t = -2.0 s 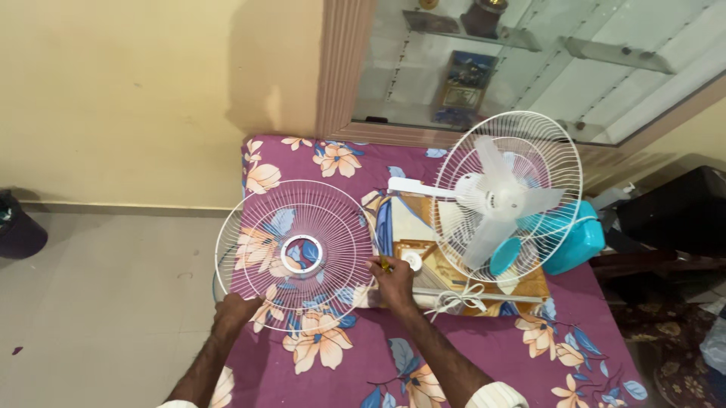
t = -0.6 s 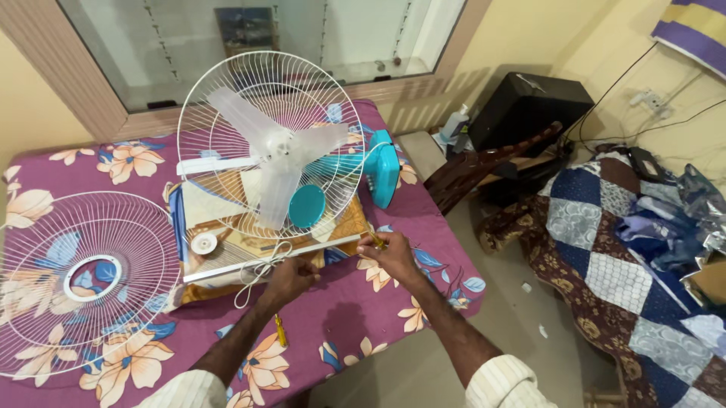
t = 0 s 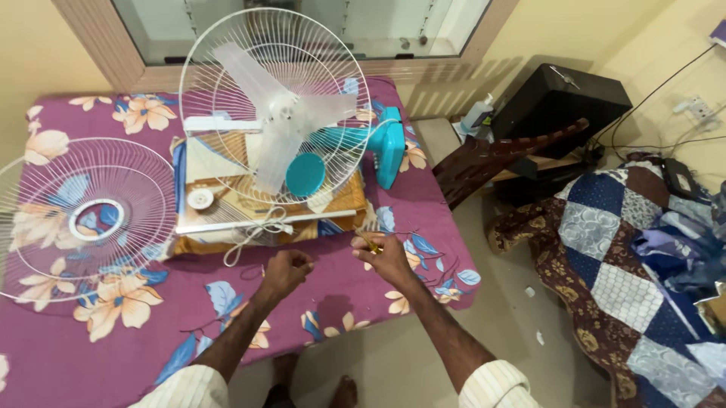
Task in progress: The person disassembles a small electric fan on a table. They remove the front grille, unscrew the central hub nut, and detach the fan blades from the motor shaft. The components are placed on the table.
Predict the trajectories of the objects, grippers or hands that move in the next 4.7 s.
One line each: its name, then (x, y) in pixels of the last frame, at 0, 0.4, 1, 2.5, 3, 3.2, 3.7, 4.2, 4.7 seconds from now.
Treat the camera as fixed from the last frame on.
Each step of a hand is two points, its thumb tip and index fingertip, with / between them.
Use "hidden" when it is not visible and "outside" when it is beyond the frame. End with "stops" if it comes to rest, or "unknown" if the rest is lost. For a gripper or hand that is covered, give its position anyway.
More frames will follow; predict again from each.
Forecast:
small yellow screwdriver: (372, 246) (385, 273) (372, 302) (368, 220) (353, 189) (345, 181) (334, 166) (326, 175) (293, 172)
round teal grille cap: (304, 175) (304, 175) (304, 175) (304, 175) (304, 175) (304, 175) (306, 182) (304, 185) (269, 193)
left hand: (312, 265)/(310, 263) (324, 290)/(321, 287) (318, 301)/(318, 292) (346, 238)/(344, 236) (329, 207)/(327, 198) (317, 197)/(319, 191) (293, 192)/(292, 190) (292, 192)/(290, 191) (248, 202)/(246, 199)
right hand: (354, 252)/(355, 247) (372, 286)/(373, 281) (370, 307)/(372, 303) (350, 229)/(352, 230) (332, 201)/(332, 200) (323, 193)/(324, 192) (318, 169)/(321, 169) (314, 183)/(319, 180) (278, 181)/(280, 182)

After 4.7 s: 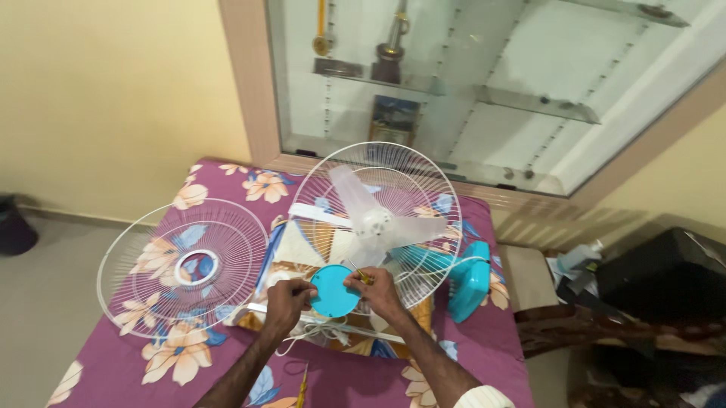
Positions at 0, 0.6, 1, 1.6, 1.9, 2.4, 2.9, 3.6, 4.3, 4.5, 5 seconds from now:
small yellow screwdriver: (363, 277) (237, 290) (213, 283) (212, 274) (207, 270) (205, 270) (208, 269) (238, 284) (358, 307) (377, 307) (387, 301)
round teal grille cap: (335, 290) (206, 303) (181, 284) (188, 269) (188, 266) (194, 268) (192, 273) stops
left hand: (314, 292)/(314, 288) (189, 308)/(191, 305) (168, 289)/(171, 287) (175, 278)/(178, 278) (181, 276)/(183, 276) (186, 274)/(189, 274) (180, 283)/(183, 281) (180, 293)/(182, 291) (285, 312)/(286, 306) (300, 322)/(300, 318) (316, 300)/(315, 296)
right hand: (346, 282)/(348, 282) (221, 300)/(228, 296) (198, 290)/(207, 292) (200, 277)/(208, 270) (199, 275)/(204, 270) (200, 275)/(203, 273) (204, 274)/(206, 270) (225, 288)/(230, 282) (345, 303)/(346, 302) (364, 300)/(364, 308) (375, 292)/(371, 302)

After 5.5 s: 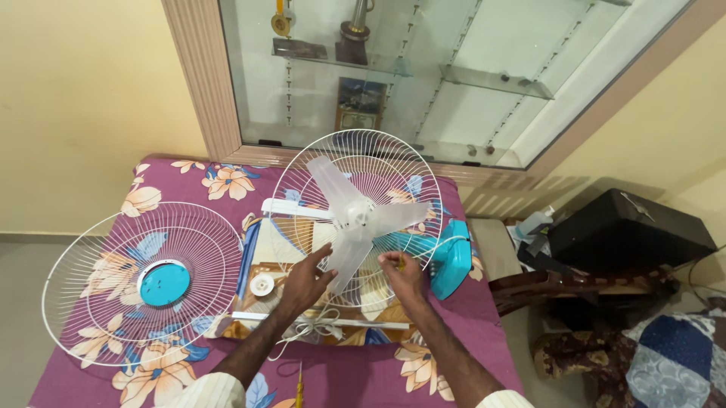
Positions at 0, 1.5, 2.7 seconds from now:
small yellow screwdriver: (400, 261) (387, 257) (312, 287)
translucent three-blade fan propeller: (356, 218) (360, 229) (236, 248)
left hand: (335, 273)/(328, 244) (341, 243)/(343, 235) (193, 266)/(223, 273)
right hand: (382, 260)/(383, 259) (373, 257)/(376, 245) (293, 297)/(291, 286)

